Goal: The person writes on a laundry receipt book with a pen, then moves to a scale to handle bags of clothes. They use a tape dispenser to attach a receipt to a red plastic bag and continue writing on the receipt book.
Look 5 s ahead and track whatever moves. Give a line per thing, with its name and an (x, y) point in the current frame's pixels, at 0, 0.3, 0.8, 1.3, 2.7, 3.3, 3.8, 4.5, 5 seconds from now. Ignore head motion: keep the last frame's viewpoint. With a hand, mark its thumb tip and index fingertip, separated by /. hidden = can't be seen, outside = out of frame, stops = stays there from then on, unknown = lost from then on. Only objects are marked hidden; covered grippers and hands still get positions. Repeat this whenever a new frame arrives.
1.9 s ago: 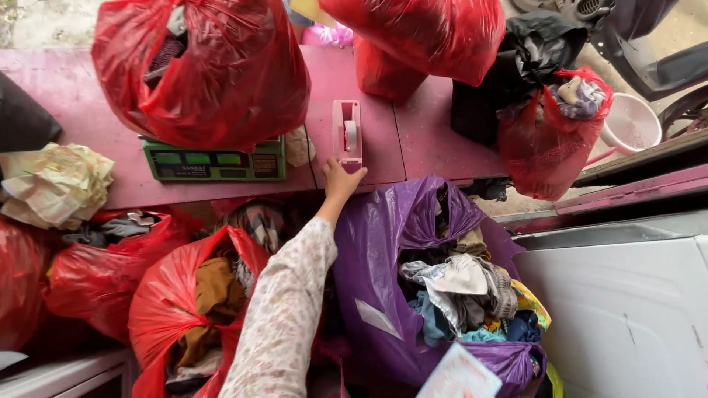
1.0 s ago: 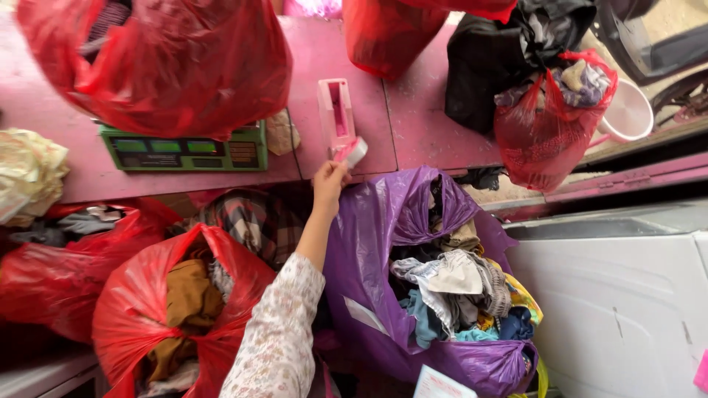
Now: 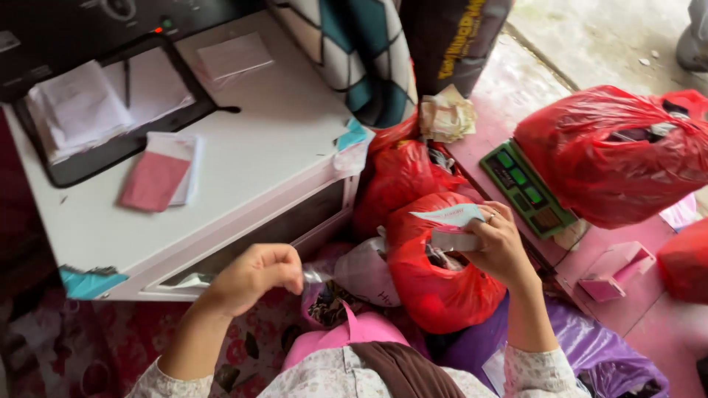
roll of clear tape: (455, 240) (376, 236) (427, 291) (617, 320) (640, 263) (623, 263) stops
white paper receipt: (451, 214) (367, 213) (446, 277) (622, 301) (664, 239) stops
left hand: (299, 270)/(297, 279) (216, 263)/(205, 281) (302, 294)/(281, 296) (522, 345)/(507, 345) (575, 308)/(569, 314) (553, 318)/(540, 323) (600, 276)/(582, 276) (594, 285)/(591, 294) (583, 297)/(585, 301)
right hand: (453, 249)/(464, 233) (379, 244)/(385, 229) (440, 303)/(441, 289) (643, 327)/(640, 322) (643, 263)/(660, 249) (625, 258)/(657, 244) stops

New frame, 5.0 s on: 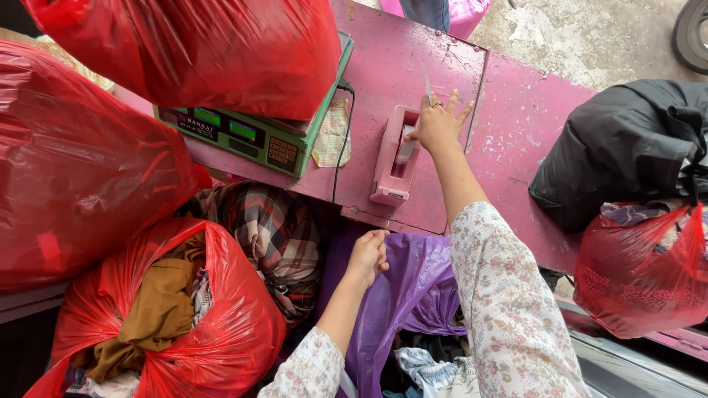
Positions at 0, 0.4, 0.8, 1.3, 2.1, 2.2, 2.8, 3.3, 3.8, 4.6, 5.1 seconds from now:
roll of clear tape: (406, 144) (407, 144) (409, 159) (405, 148) stops
white paper receipt: (428, 90) (428, 91) (422, 95) (458, 145) (304, 393) outside outside (403, 345) (487, 182) (447, 104) (434, 131)
left hand: (381, 231)/(388, 230) (382, 238)/(391, 203) (402, 270)/(407, 239) (343, 352)/(333, 367) outside outside outside (298, 387)/(287, 389) (337, 272)/(336, 273) (396, 182)/(394, 190) (387, 218)/(388, 224)
right hand: (406, 139)/(426, 97) (407, 140)/(425, 98) (414, 135)/(428, 98) (422, 170)/(460, 147) outside/(310, 394) outside outside/(296, 387) (407, 379)/(415, 342) (446, 199)/(483, 183) (399, 135)/(445, 109) (389, 175)/(435, 128)

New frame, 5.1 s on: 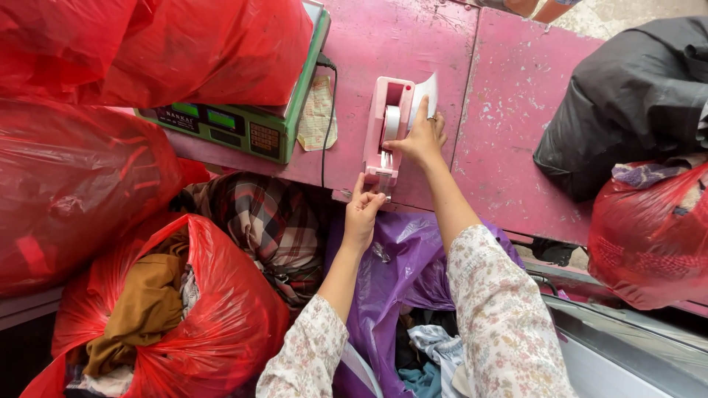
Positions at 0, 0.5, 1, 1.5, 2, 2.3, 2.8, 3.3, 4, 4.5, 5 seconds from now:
white paper receipt: (425, 97) (427, 89) (434, 86) (422, 190) outside outside outside outside (243, 379) (254, 347) (231, 374)
left hand: (382, 193)/(383, 199) (378, 178)/(378, 195) (380, 189)/(376, 208) (332, 265)/(331, 260) outside outside outside outside/(184, 385) (196, 369)/(175, 350) (181, 374)/(147, 347) (127, 393)/(118, 388)
right hand: (381, 148)/(427, 94) (379, 144)/(428, 93) (379, 141)/(432, 93) (425, 197)/(431, 182) outside/(231, 354) outside outside outside/(213, 375) (233, 370)/(214, 362) (251, 334)/(253, 324) (242, 352)/(249, 318)

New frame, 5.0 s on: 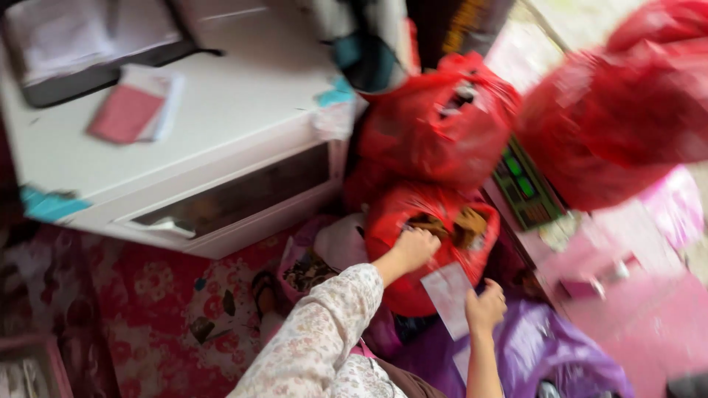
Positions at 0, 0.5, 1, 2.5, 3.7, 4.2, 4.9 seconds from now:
clear ballpoint pen: (113, 15) (113, 15) (98, 40) (92, 80) hidden hidden (86, 147)
laundry receipt book: (137, 105) (137, 105) (133, 99) (143, 108) hidden hidden (184, 110)
left hand: (431, 251)/(428, 244) (135, 37)/(136, 42) (114, 31)/(120, 30) (93, 67)/(100, 67) unknown
right hand: (470, 291)/(486, 279) (246, 160)/(240, 154) (151, 115)/(135, 109) (151, 127)/(138, 96) unknown

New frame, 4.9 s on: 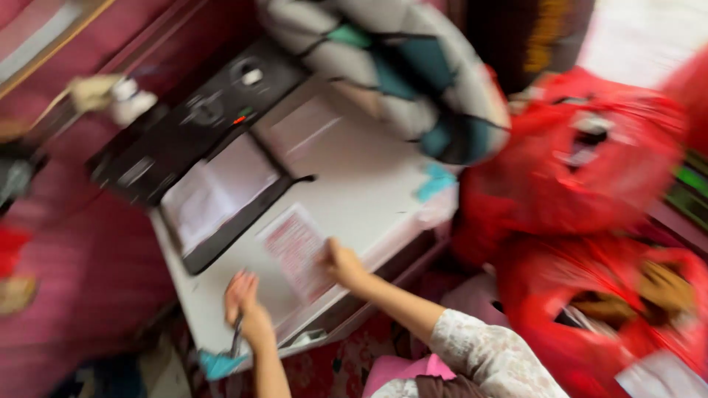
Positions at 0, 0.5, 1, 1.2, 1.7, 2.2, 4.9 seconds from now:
clear ballpoint pen: (238, 332) (252, 210) (257, 213) (258, 216) (263, 213) (266, 213) hidden
laundry receipt book: (299, 252) (293, 242) (297, 234) (296, 234) (297, 234) (297, 236) (318, 209)
left hand: (247, 287)/(246, 279) (290, 215)/(281, 215) (293, 217)/(282, 224) (294, 218)/(284, 224) stops
right hand: (330, 267)/(325, 250) (307, 276)/(301, 251) (312, 259)/(306, 244) (315, 256)/(307, 245) (315, 257)/(308, 247) (316, 260)/(309, 248) (325, 252)/(323, 245)

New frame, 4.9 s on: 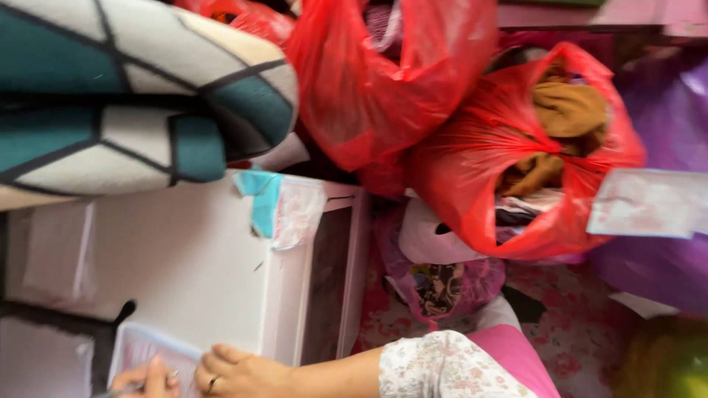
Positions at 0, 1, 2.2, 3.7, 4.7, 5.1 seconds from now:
clear ballpoint pen: hidden (113, 392) (114, 379) (123, 369) (84, 395) outside
laundry receipt book: (155, 356) (147, 361) (148, 360) (142, 357) (189, 381) (189, 380)
right hand: (212, 394)/(206, 382) (211, 393)/(196, 381) (212, 391)/(195, 381) (210, 391)/(194, 379) outside/(189, 389) outside/(188, 386)

